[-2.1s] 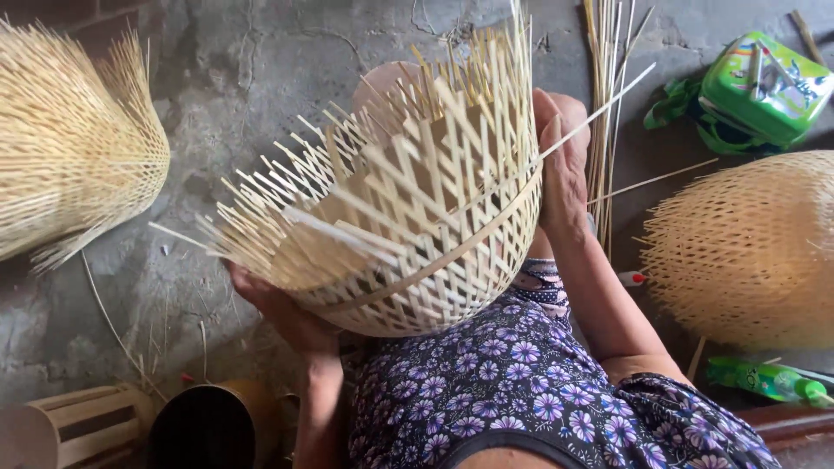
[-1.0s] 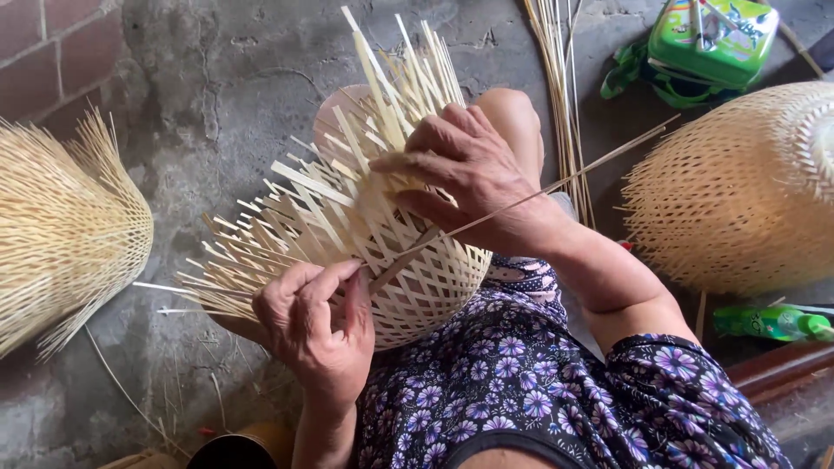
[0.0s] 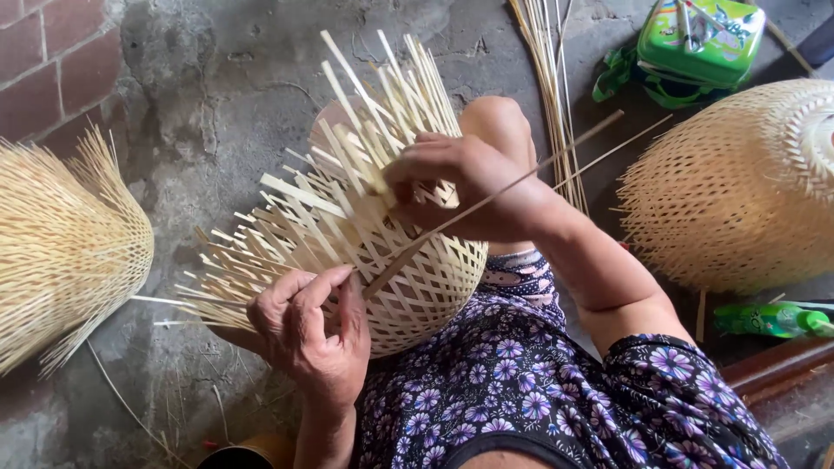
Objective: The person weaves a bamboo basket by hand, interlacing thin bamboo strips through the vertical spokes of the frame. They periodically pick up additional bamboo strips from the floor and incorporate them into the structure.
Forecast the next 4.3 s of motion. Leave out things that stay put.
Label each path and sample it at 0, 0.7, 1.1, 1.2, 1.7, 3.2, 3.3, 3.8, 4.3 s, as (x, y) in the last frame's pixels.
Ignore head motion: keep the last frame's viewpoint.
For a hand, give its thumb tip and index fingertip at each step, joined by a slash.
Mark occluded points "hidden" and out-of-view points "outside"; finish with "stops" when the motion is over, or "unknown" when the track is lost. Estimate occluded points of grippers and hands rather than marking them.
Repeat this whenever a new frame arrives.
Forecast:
half-woven bamboo basket with a brown band: (365, 238) (358, 238) (353, 241) (351, 240) (351, 240) (328, 247) (331, 245) (344, 242) (359, 245)
thin bamboo weaving strip: (506, 189) (507, 190) (505, 194) (500, 192) (516, 201) (426, 214) (434, 166) (410, 187) (386, 233)
left hand: (354, 274)/(340, 271) (352, 273)/(339, 269) (356, 276)/(339, 269) (355, 277)/(338, 273) (357, 276)/(338, 273) (344, 271)/(328, 274) (348, 275)/(333, 268) (341, 266)/(322, 271) (283, 307)/(262, 301)
right hand: (394, 219)/(388, 203) (384, 227)/(386, 210) (389, 231)/(394, 210) (382, 238)/(390, 219) (373, 243)/(359, 216) (363, 268)/(354, 260) (369, 281)/(350, 276) (392, 198)/(405, 174) (415, 199)/(436, 178)

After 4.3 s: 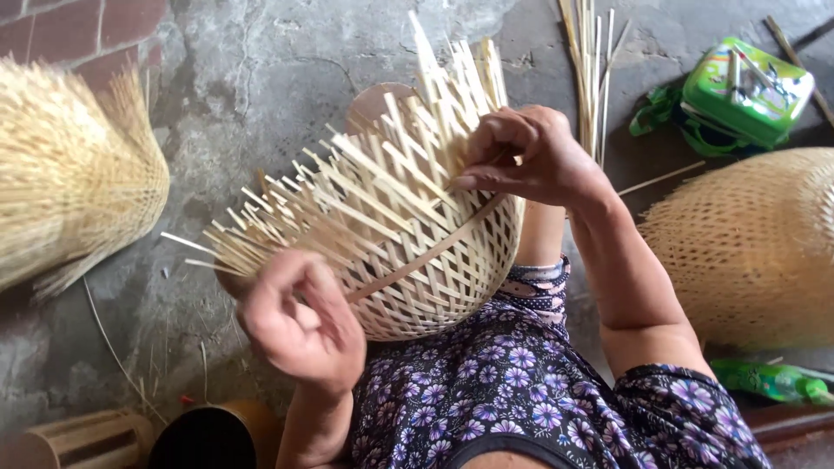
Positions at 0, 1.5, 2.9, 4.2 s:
half-woven bamboo basket with a brown band: (395, 219) (378, 233) stops
thin bamboo weaving strip: (424, 212) (452, 204) (433, 214) (433, 215)
left hand: (323, 261)/(304, 251) (305, 265)/(282, 273) (312, 261)/(262, 241) (329, 259)/(302, 252)
right hand: (459, 183)/(483, 167) (492, 172)/(506, 163) (474, 183)/(487, 172) (473, 188)/(490, 176)

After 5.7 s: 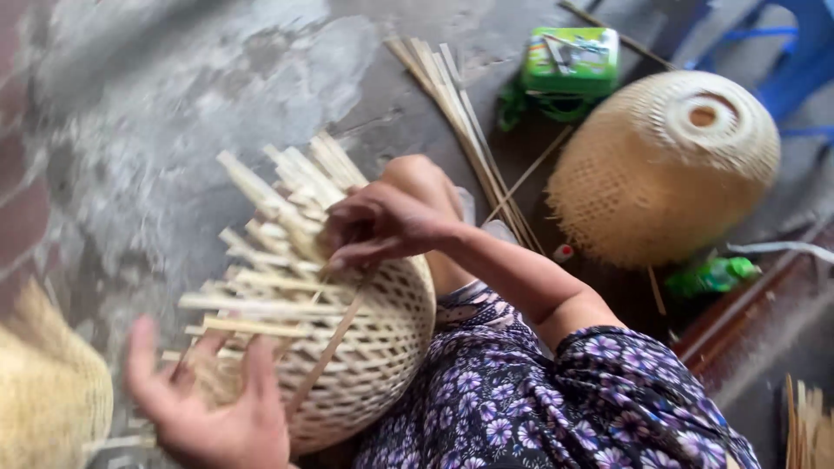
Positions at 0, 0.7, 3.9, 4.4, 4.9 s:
half-woven bamboo basket with a brown band: (313, 319) (328, 307) (287, 314) (276, 319) (289, 310)
thin bamboo weaving strip: (310, 306) (316, 305) (327, 281) (334, 270) (374, 271)
right hand: (334, 269)/(346, 250) (336, 285)/(346, 266) (372, 245)/(359, 213) (343, 265)/(340, 257) (329, 286)/(304, 268)

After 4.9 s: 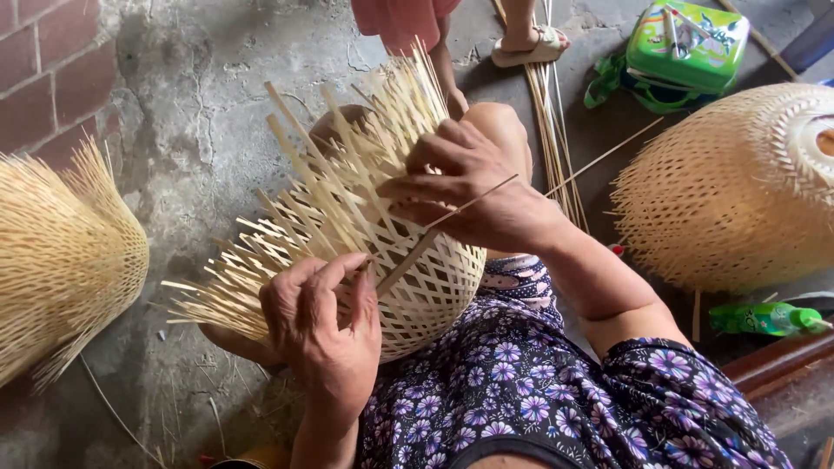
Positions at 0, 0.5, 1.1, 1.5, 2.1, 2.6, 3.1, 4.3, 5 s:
half-woven bamboo basket with a brown band: (358, 234) (354, 245) (342, 242) (344, 238) (342, 242) (369, 256) (322, 253) (336, 245) (351, 252)
thin bamboo weaving strip: (450, 215) (452, 219) (447, 237) (441, 236) (440, 247) (469, 242) (418, 248) (397, 202) (382, 228)
left hand: (373, 269)/(351, 261) (370, 272)/(351, 265) (368, 265)/(348, 264) (370, 266)/(351, 264) (373, 262)/(358, 262) (398, 272)/(369, 269) (354, 268)/(338, 267) (356, 263)/(346, 261) (340, 258)/(325, 259)
right hand: (402, 219)/(383, 195) (383, 235)/(371, 212) (362, 244)/(352, 218) (361, 234)/(355, 211) (358, 255)/(342, 222) (409, 240)/(398, 215) (367, 253)/(347, 236) (379, 239)/(366, 196) (412, 204)/(427, 190)

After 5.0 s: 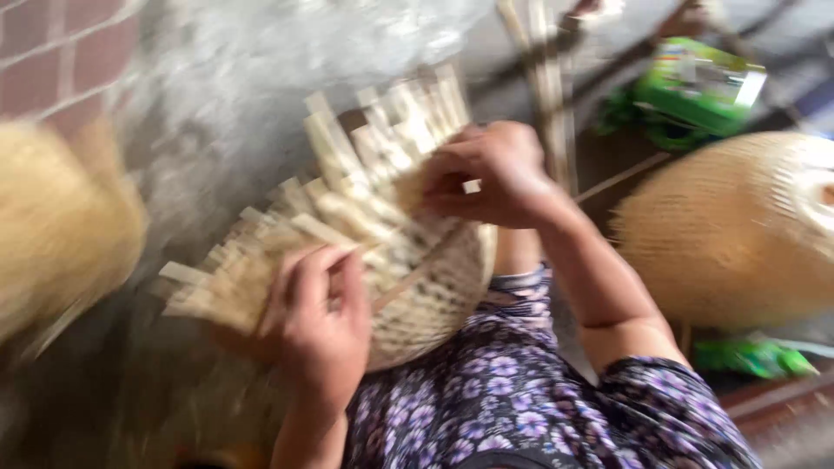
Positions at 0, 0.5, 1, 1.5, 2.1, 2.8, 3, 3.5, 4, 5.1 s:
half-woven bamboo basket with a brown band: (365, 248) (433, 223) (417, 239) (377, 258) (371, 237) (360, 253) (366, 251) (363, 249) (369, 252) (369, 257)
thin bamboo weaving strip: (397, 228) (415, 222) (415, 228) (414, 250) (380, 256) (401, 239) (408, 235) (396, 239) hidden hidden
right hand: (427, 209)/(443, 197) (442, 220)/(432, 210) (444, 223)/(439, 211) (437, 241)/(449, 227) (413, 243)/(424, 226) (421, 229)/(437, 210) (425, 227)/(440, 208) (418, 230)/(435, 216) (444, 219)/(448, 206) (438, 216)/(448, 202)

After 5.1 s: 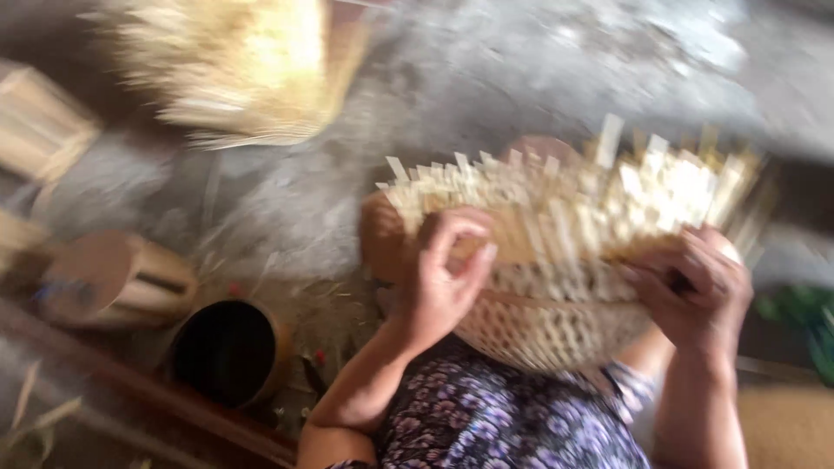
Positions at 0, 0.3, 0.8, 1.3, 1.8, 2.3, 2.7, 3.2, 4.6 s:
half-woven bamboo basket with a brown band: (554, 258) (564, 255) (567, 255) (565, 255) (567, 257) (561, 258) (558, 255) (566, 253) (586, 253)
left hand: (499, 250)/(491, 244) (494, 250)/(486, 230) (497, 250)/(485, 232) (501, 248)/(484, 215) (497, 250)/(492, 252) (520, 249)/(512, 206) (525, 244)/(519, 231) (536, 246)/(531, 249) (579, 249)/(555, 158)
right hand: (620, 269)/(645, 265) (616, 271)/(642, 271) (613, 278)/(635, 272) (612, 278)/(636, 273) (614, 279)/(638, 276) (608, 281)/(631, 276) (605, 281)/(631, 275) (603, 277)/(632, 273) (610, 279)/(635, 272)

